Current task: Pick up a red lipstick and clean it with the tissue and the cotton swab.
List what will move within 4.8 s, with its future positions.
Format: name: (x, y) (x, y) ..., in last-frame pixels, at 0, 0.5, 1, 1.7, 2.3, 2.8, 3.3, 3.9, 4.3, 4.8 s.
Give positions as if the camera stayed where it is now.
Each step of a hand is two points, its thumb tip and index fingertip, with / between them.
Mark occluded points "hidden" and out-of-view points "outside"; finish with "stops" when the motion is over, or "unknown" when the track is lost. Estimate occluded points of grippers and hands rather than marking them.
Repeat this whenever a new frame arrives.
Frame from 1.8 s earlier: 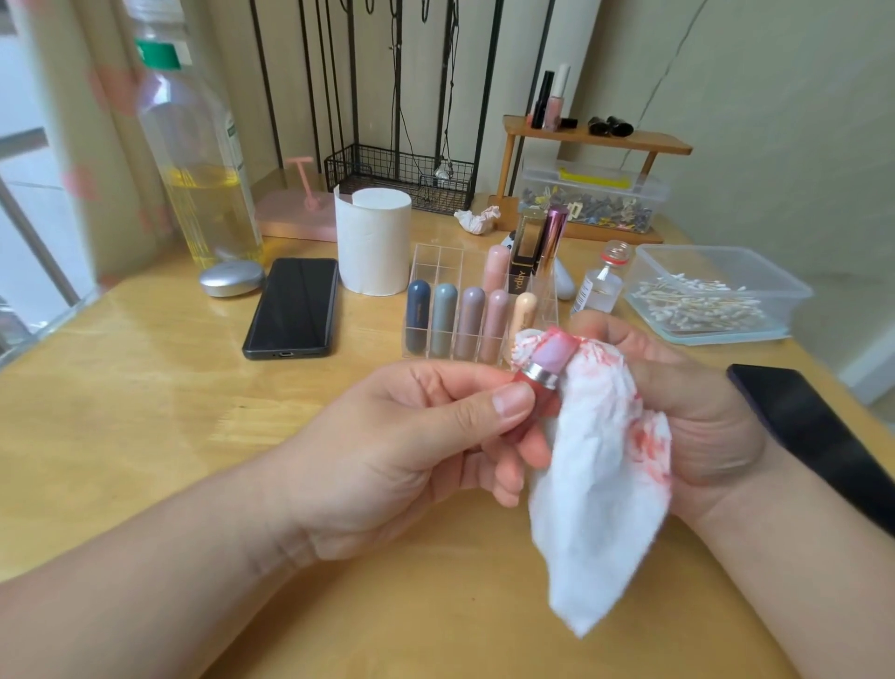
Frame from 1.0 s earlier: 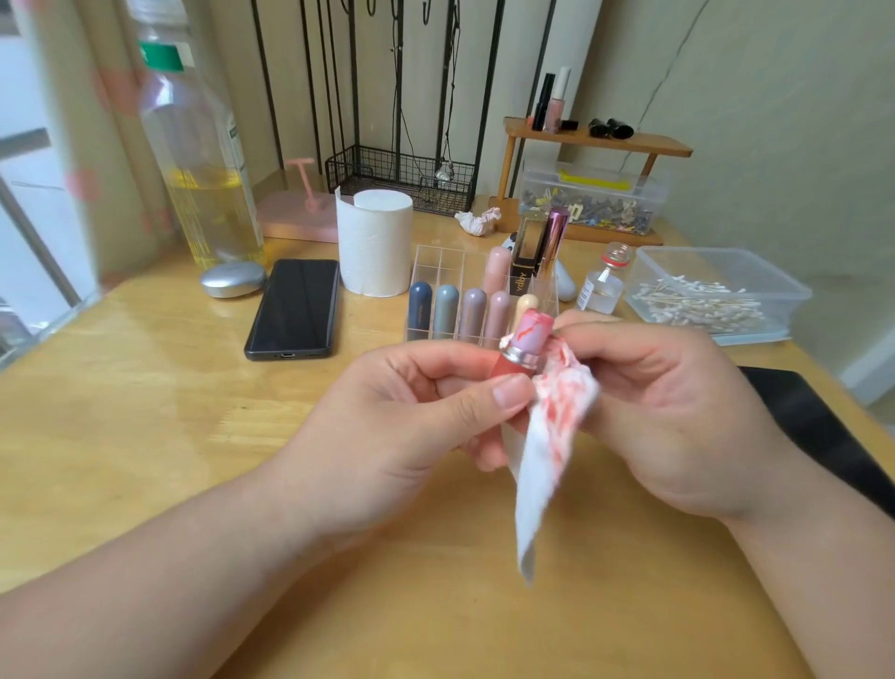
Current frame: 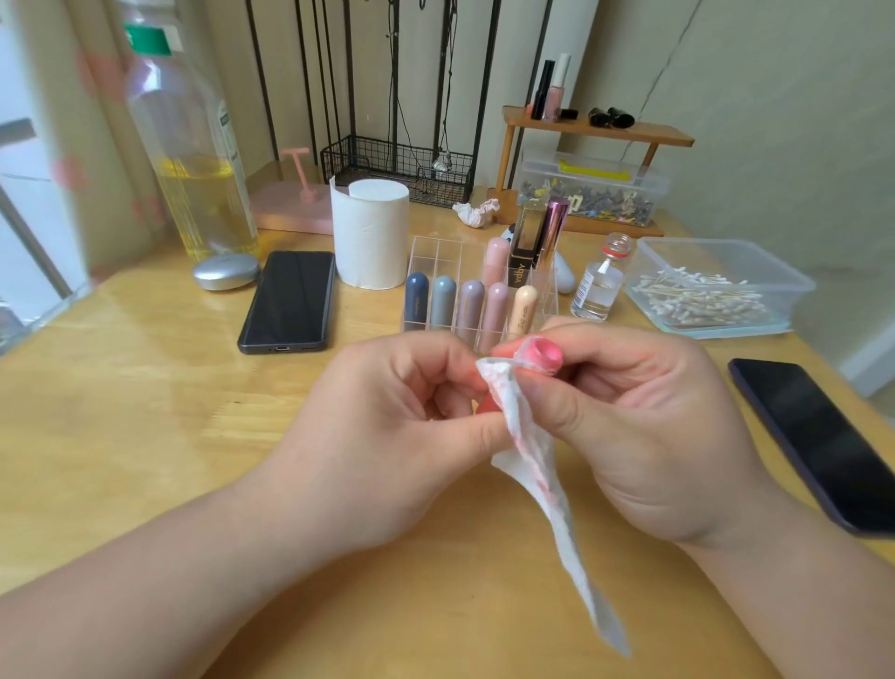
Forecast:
red lipstick tube: (526, 371) (545, 383) (533, 388) (545, 384) (549, 379) (554, 381) (554, 377) (552, 370) (523, 353) (524, 369)
stained white tissue sheet: (538, 476) (486, 507) (509, 515) (545, 527) (577, 496) (557, 495) (516, 498) (524, 482) (528, 449) (561, 458)
left hand: (543, 437)/(504, 419) (582, 449)/(572, 484) (516, 460)/(536, 445) (529, 468)/(562, 481) (559, 434)/(556, 452) (547, 422)/(571, 453) (531, 444)/(561, 447) (532, 419)/(561, 428) (559, 407)/(510, 399) (544, 402)/(545, 381)
right hand: (517, 384)/(508, 377) (535, 400)/(510, 376) (519, 421)/(497, 393) (552, 395)/(507, 387) (572, 385)/(512, 361) (576, 389)/(521, 362) (561, 394)/(514, 361) (563, 378)/(517, 352) (540, 362)/(497, 342) (554, 345)/(508, 339)

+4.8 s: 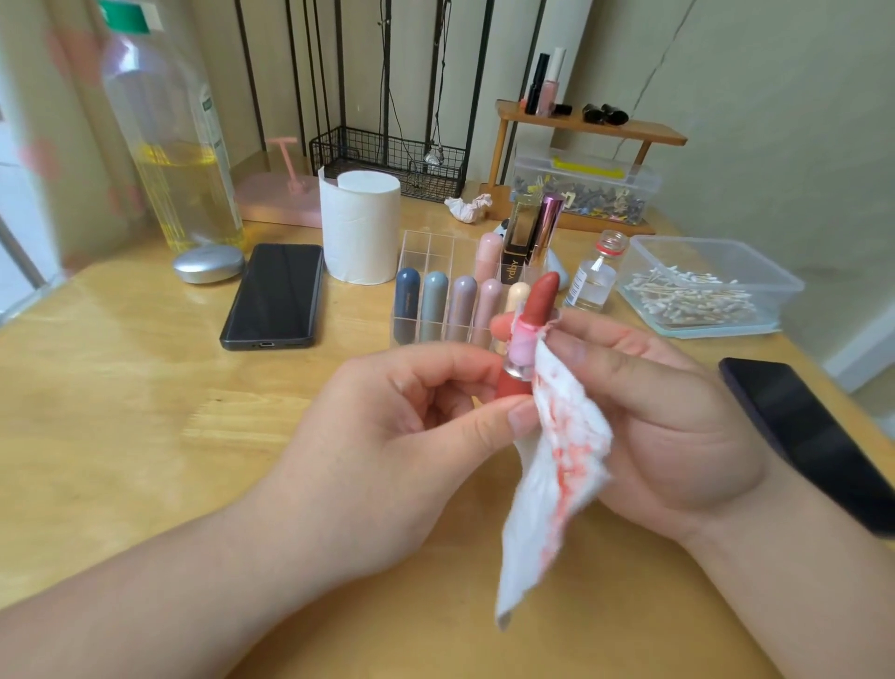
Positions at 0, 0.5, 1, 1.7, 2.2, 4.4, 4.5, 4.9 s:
red lipstick tube: (519, 368) (528, 381) (518, 395) (505, 377) (500, 372) (526, 385) (525, 381) (519, 386)
stained white tissue sheet: (557, 462) (552, 463) (575, 470) (565, 456) (553, 443) hidden (539, 463) (560, 470)
left hand: (540, 403)/(540, 380) (534, 415)/(571, 441) (552, 458)/(510, 434) (550, 409)/(568, 409) (541, 402)/(561, 393) (534, 436)/(564, 444) (524, 430)/(560, 442) (546, 452)/(514, 423)
right hand: (551, 344)/(503, 337) (539, 353)/(501, 352) (527, 355)/(491, 370) (524, 357)/(530, 323) (534, 365)/(498, 358) unknown

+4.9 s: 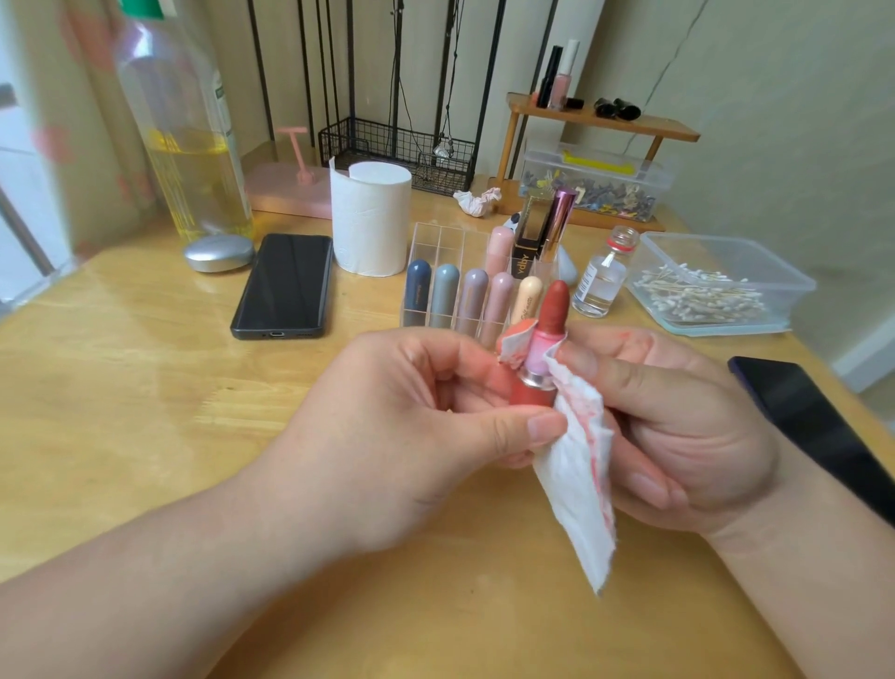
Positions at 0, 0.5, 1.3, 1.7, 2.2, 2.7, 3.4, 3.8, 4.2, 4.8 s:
red lipstick tube: (536, 378) (537, 376) (536, 380) (533, 384) (531, 371) (531, 386) (543, 377) (536, 370) (535, 367) (564, 346)
stained white tissue sheet: (576, 462) (567, 463) (551, 449) (535, 465) (535, 443) (559, 445) (563, 450) (527, 450) (523, 449) (521, 438)
left hand: (562, 444)/(528, 415) (548, 423)/(538, 420) (543, 409)/(548, 398) (535, 425)/(560, 407) (536, 411)/(563, 409) (574, 442)/(537, 422) (557, 435)/(552, 423) (550, 442)/(535, 425) (583, 439)/(536, 429) (527, 412)/(538, 408)
right hand: (568, 352)/(491, 379) (555, 352)/(491, 383) (554, 349)/(488, 376) (556, 363)/(489, 392) (581, 347)/(539, 372) (588, 348)/(528, 370) (582, 346)/(530, 387) (574, 349)/(520, 388) (568, 356)/(512, 383) (580, 384)/(541, 392)

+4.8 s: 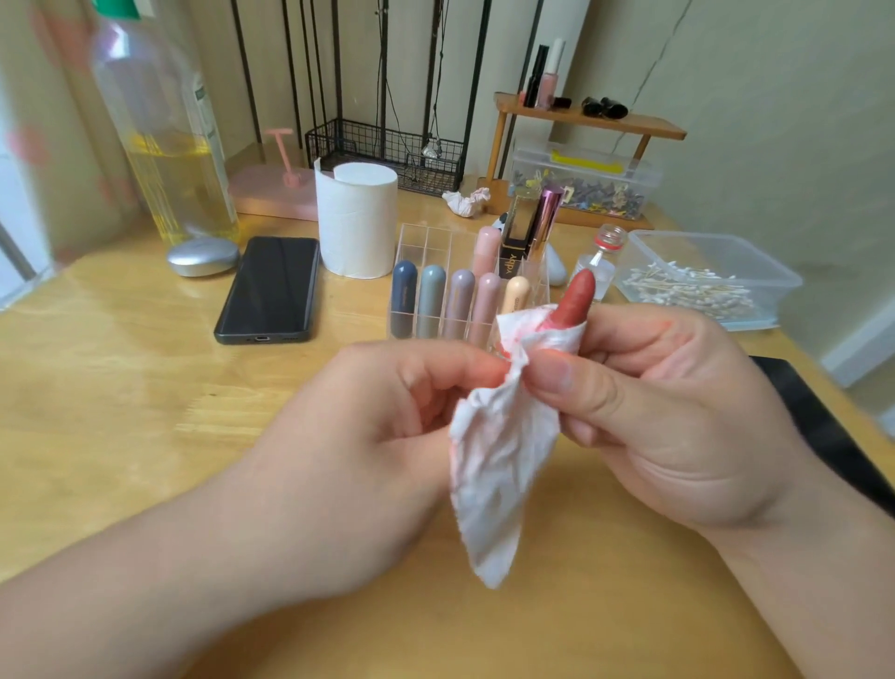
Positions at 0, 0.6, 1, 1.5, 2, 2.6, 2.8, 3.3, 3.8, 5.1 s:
red lipstick tube: (545, 347) (525, 359) (521, 349) (519, 356) (510, 364) (505, 367) (518, 350) (505, 360) (514, 322) (487, 285)
stained white tissue sheet: (502, 441) (507, 446) (496, 406) (507, 400) (503, 397) (517, 392) (532, 379) (535, 380) (516, 396) (524, 434)
left hand: (511, 414)/(522, 410) (524, 440)/(515, 428) (530, 448)/(523, 387) (498, 378)/(512, 384) (483, 317)/(484, 423) (493, 310)/(518, 403) (501, 363)/(498, 398) (476, 330)/(468, 437) (496, 377)/(489, 360) (498, 358)/(478, 363)
right hand: (559, 386)/(523, 394) (543, 373)/(503, 363) (561, 355)/(519, 321) (546, 378)/(526, 322) (547, 372)/(523, 337) (543, 368)/(523, 351) (564, 357)/(540, 328) (588, 334)/(551, 335) (555, 369)/(544, 330) (566, 402)/(538, 380)

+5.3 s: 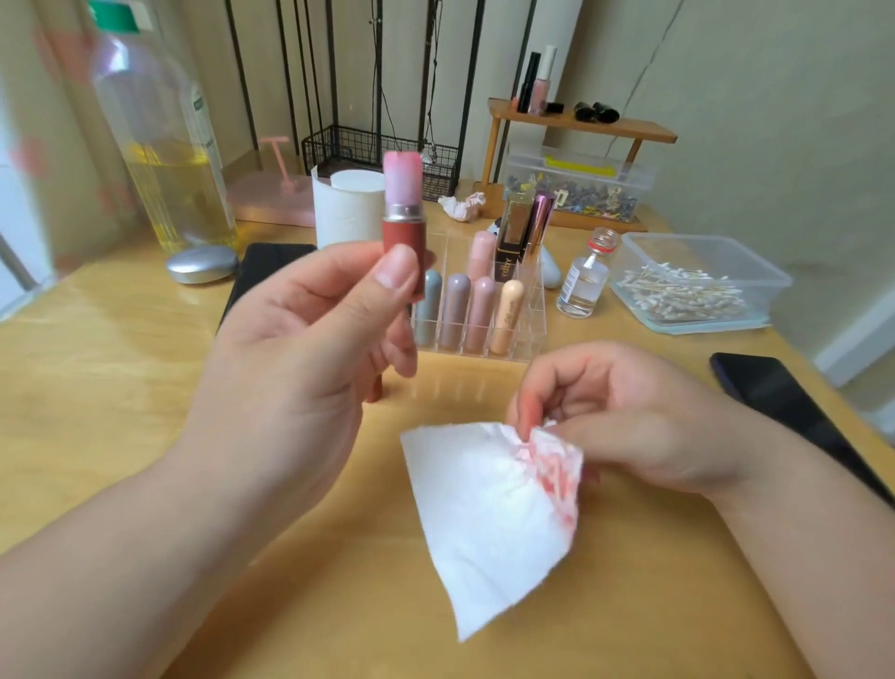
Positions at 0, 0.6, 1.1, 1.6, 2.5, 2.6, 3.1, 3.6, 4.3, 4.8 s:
red lipstick tube: (404, 220) (384, 276) (416, 310) (460, 308) (476, 360) (471, 366) (467, 377) (467, 341) (450, 221) (451, 258)
red lipstick cap: (373, 388) (373, 388) (425, 379) (474, 370) (520, 333) (514, 344) (511, 343) (493, 298) (462, 179) (455, 230)
left hand: (415, 273)/(422, 285) (397, 295)/(382, 312) (419, 337)/(404, 353) (453, 340)/(472, 354) (484, 378)/(480, 368) (493, 385)/(481, 371) (502, 394)/(492, 378) (466, 365)/(469, 336) (447, 358)/(446, 359) (448, 360)/(448, 365)
right hand: (534, 453)/(528, 440) (519, 363)/(488, 365) (500, 387)/(485, 373) (469, 398)/(494, 327) (528, 332)/(519, 299) (525, 335)/(518, 315) (486, 363)/(498, 308) (484, 321)/(503, 291) (454, 182)/(467, 170) (532, 164)/(525, 155)

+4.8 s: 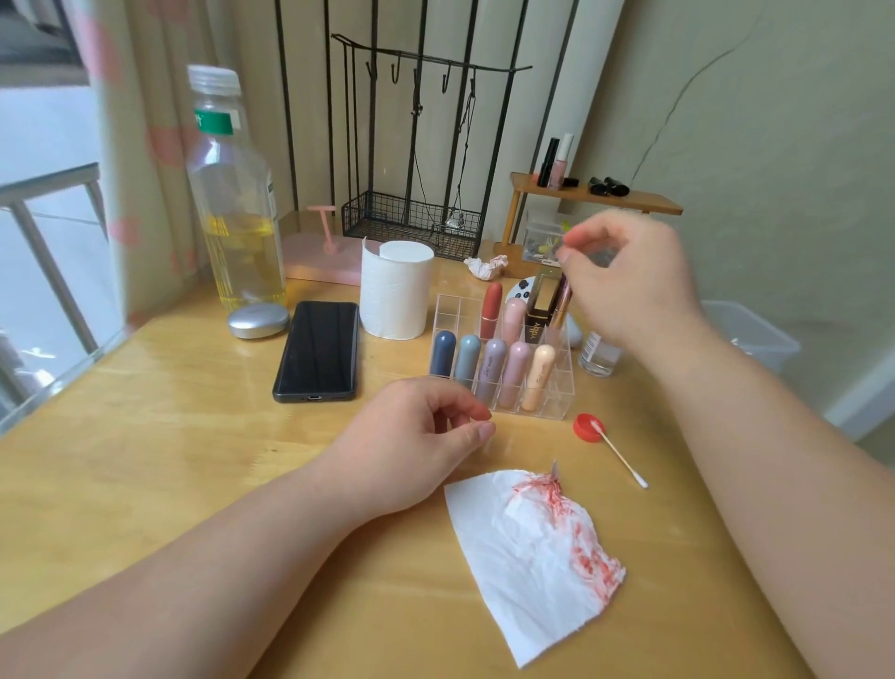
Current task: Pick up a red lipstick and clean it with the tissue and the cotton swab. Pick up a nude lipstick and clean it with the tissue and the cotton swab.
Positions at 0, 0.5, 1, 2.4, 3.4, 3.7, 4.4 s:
red lipstick tube: (488, 323) (488, 323) (488, 323) (487, 322) (520, 292) (516, 307) (511, 326)
red lipstick cap: (492, 298) (492, 298) (492, 298) (489, 281) (528, 265) (521, 286) (516, 303)
pink lipstick: (512, 322) (512, 322) (511, 319) (468, 312) (504, 269) (495, 284) (490, 318)
right hand: (564, 248)/(559, 241) (532, 304)/(533, 235) (506, 318)/(478, 236) (471, 298)/(456, 288) (513, 259)/(497, 249) (502, 275)/(485, 266) (512, 286)/(493, 270)

